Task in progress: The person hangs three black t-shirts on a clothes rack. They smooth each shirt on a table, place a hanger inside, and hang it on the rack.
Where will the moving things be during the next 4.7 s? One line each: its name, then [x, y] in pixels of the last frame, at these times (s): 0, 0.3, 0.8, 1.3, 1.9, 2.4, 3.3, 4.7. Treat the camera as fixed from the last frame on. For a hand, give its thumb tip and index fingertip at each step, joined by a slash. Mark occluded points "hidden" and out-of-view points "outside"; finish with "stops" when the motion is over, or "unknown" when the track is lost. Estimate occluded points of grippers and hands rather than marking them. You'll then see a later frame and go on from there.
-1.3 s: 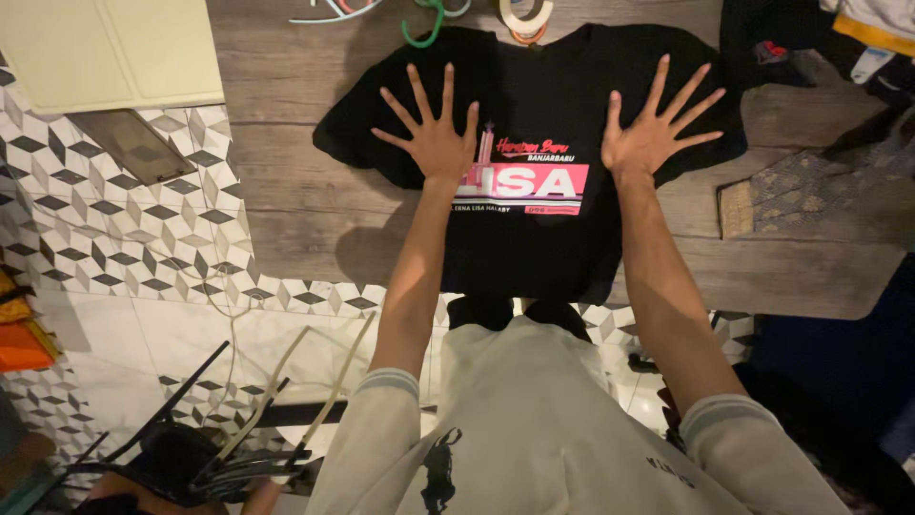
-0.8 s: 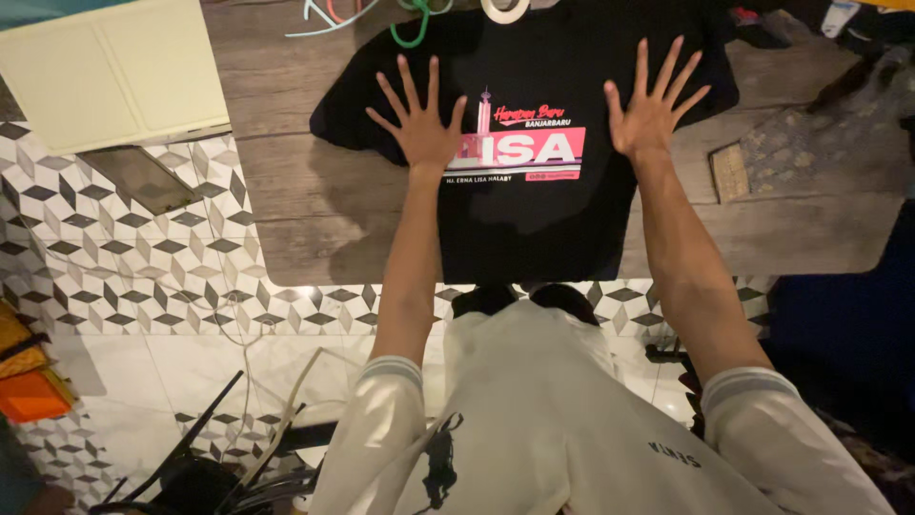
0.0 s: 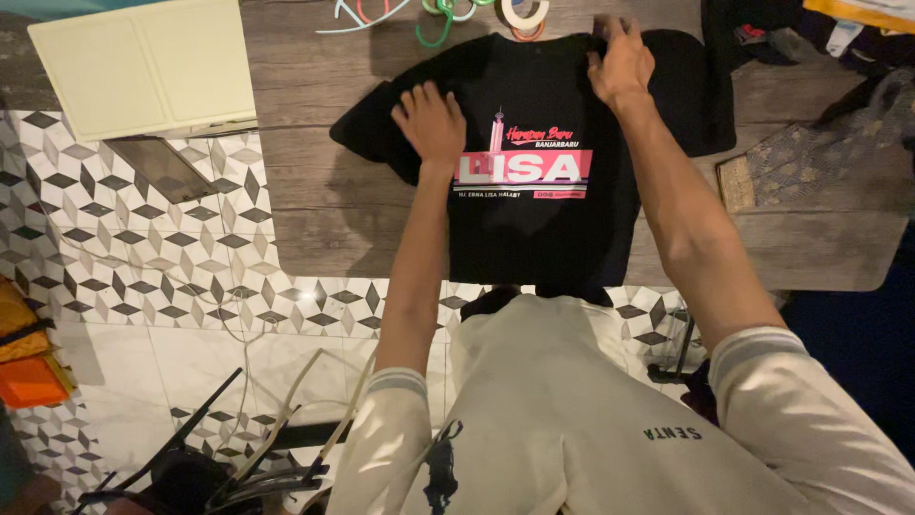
black t-shirt with pink LISA print: [532, 156] [540, 151] [543, 135] [542, 154] [535, 156] [535, 166] [529, 178] [531, 175]
left hand: [458, 98]/[439, 87] [492, 78]/[485, 33] [493, 73]/[471, 27] [488, 214]/[461, 187] [476, 223]/[445, 219] [475, 245]/[476, 236] [419, 238]/[404, 234] [468, 98]/[446, 57]
right hand: [593, 56]/[600, 24] [607, 67]/[613, 49] [615, 28]/outside [695, 123]/[731, 111] [662, 211]/[687, 194] [570, 263]/[607, 222] [566, 260]/[606, 219] [652, 128]/[674, 102]

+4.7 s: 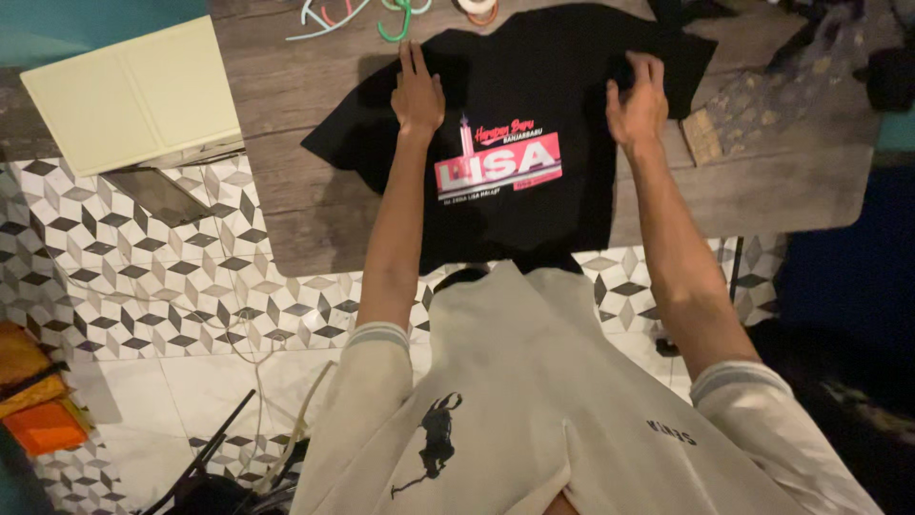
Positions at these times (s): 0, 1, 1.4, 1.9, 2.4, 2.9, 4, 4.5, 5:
black t-shirt with pink LISA print: [506, 149] [509, 93] [508, 99] [512, 108] [512, 112] [507, 105] stops
pink plastic hanger: hidden hidden hidden hidden hidden hidden hidden outside [640, 31]
left hand: [437, 83]/[411, 45] [462, 24]/outside [434, 242]/[397, 228] [417, 242]/[407, 244] [411, 247]/[396, 244] [452, 133]/[416, 102] [437, 124]/[410, 90] [437, 125]/[409, 90] [462, 137]/[440, 113]
right hand: [612, 86]/[628, 58] outside [593, 218]/[620, 203] [622, 221]/[634, 220] [628, 228]/[655, 222] [576, 192]/[603, 151] unknown

